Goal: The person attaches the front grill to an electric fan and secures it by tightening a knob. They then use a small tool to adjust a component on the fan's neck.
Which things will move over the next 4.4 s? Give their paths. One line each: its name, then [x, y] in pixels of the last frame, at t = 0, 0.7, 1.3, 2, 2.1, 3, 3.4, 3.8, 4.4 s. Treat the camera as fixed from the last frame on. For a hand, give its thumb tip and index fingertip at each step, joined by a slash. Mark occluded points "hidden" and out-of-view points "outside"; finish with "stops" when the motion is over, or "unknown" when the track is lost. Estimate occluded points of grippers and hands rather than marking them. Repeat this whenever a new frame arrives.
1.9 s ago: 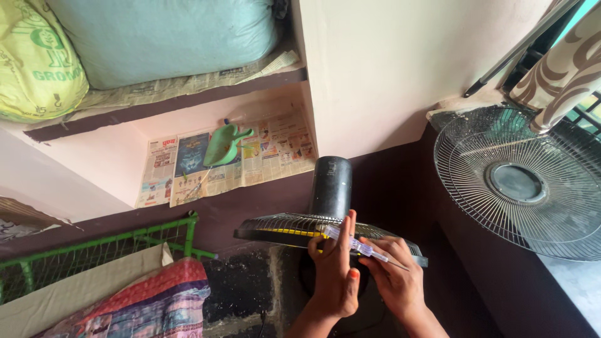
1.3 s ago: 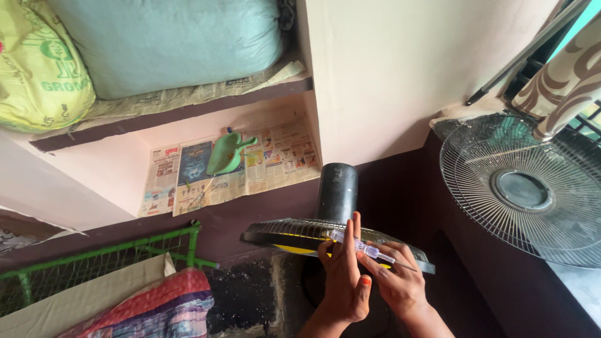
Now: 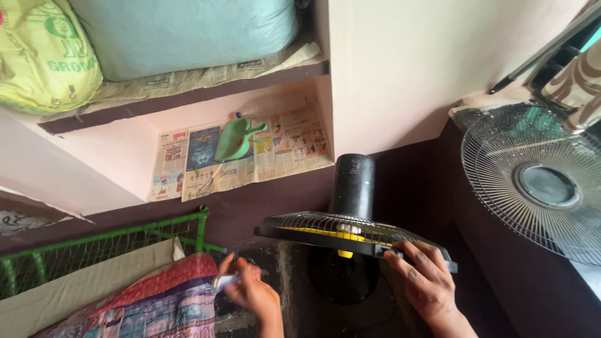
left hand: [243, 262]/[234, 259] [315, 242]/[313, 235] [316, 244]/[309, 240] [309, 247]/[309, 242] [303, 245]/[298, 239] [291, 242]/[287, 239] [301, 247]/[300, 248] [297, 249]/[292, 244] [295, 248]/[294, 247]
right hand: [395, 260]/[390, 251] [391, 267]/[395, 256] [396, 261]/[391, 251] [403, 258]/[400, 247] [403, 258]/[399, 248] [407, 257]/[406, 248] [417, 256]/[407, 248] [413, 251]/[408, 243] [416, 254]/[412, 243]

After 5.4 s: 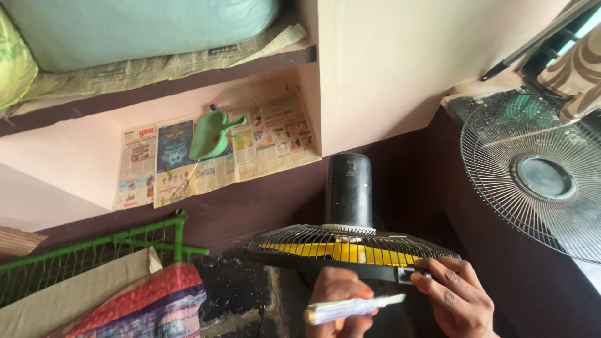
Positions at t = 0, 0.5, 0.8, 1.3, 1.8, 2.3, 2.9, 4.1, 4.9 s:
clear-handled tester screwdriver: [353, 306] [358, 279] [358, 276] [359, 283] [358, 283] [358, 280] [355, 278] [371, 275] [370, 267]
left hand: [374, 311]/[368, 293] [375, 280]/[360, 264] [374, 279]/[357, 269] [373, 285]/[359, 275] [369, 281]/[350, 269] [365, 277]/[350, 271] [360, 278]/[331, 259] [350, 266]/[358, 265] [351, 277]/[360, 262]
right hand: [420, 282]/[417, 272] [416, 286]/[414, 273] [414, 288]/[413, 277] [423, 298]/[435, 270] [423, 288]/[438, 264] [420, 284]/[435, 260] [414, 286]/[429, 262] [424, 283]/[432, 259] [421, 282]/[426, 260]

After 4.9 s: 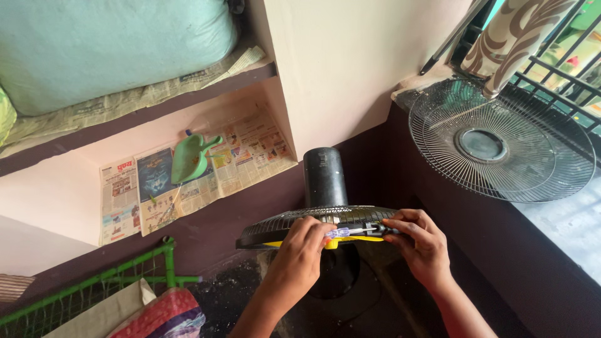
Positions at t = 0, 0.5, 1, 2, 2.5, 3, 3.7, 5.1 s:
left hand: [327, 243]/[331, 229] [331, 230]/[332, 224] [332, 241]/[334, 208] [335, 234]/[337, 226] [338, 235]/[336, 224] [339, 239]/[338, 236] [335, 237]/[349, 218] [341, 239]/[347, 227]
right hand: [385, 239]/[384, 220] [387, 243]/[384, 223] [386, 241]/[390, 219] [387, 242]/[392, 226] [387, 241]/[393, 228] [385, 241]/[391, 228] [394, 238]/[401, 222] [390, 242]/[396, 234]

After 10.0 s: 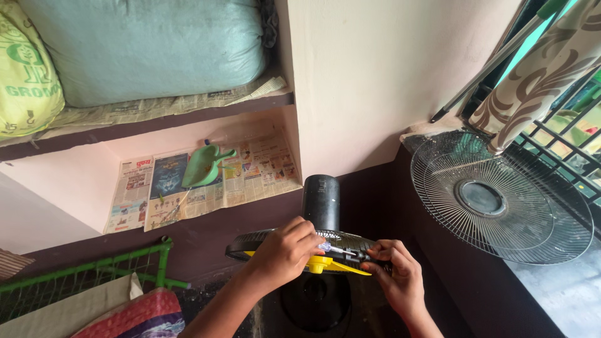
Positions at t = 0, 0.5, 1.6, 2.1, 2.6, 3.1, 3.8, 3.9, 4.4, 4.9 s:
clear-handled tester screwdriver: [326, 247] [329, 252] [330, 251] [334, 254] [331, 252] [329, 250] [333, 251] [334, 251] [333, 254] [335, 257]
left hand: [318, 251]/[321, 242] [328, 263]/[327, 248] [331, 258]/[325, 251] [338, 262]/[330, 256] [336, 262]/[329, 252] [335, 259]/[328, 247] [332, 260]/[329, 247] [332, 260]/[329, 247] [333, 261]/[329, 250] [333, 269]/[330, 252]
right hand: [364, 266]/[371, 259] [365, 267]/[372, 261] [366, 265]/[372, 259] [369, 265]/[372, 256] [367, 266]/[371, 256] [362, 265]/[370, 258] [371, 266]/[372, 245] [374, 266]/[375, 245] [378, 259]/[377, 251] [367, 264]/[374, 250]

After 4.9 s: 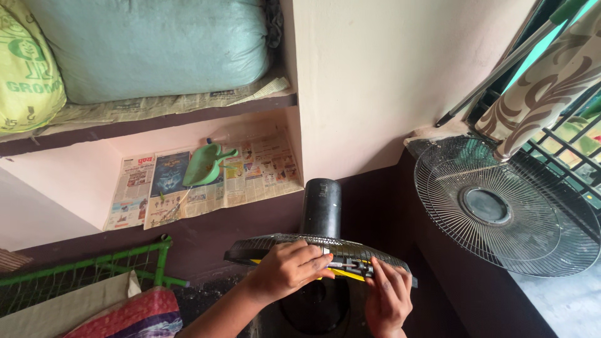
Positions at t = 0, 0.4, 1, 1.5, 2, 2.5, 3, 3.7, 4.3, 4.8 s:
right hand: [368, 272]/[375, 259] [365, 273]/[371, 257] [370, 273]/[374, 259] [380, 274]/[380, 266] [378, 287]/[378, 267] [360, 280]/[375, 263] [363, 272]/[373, 261] stops

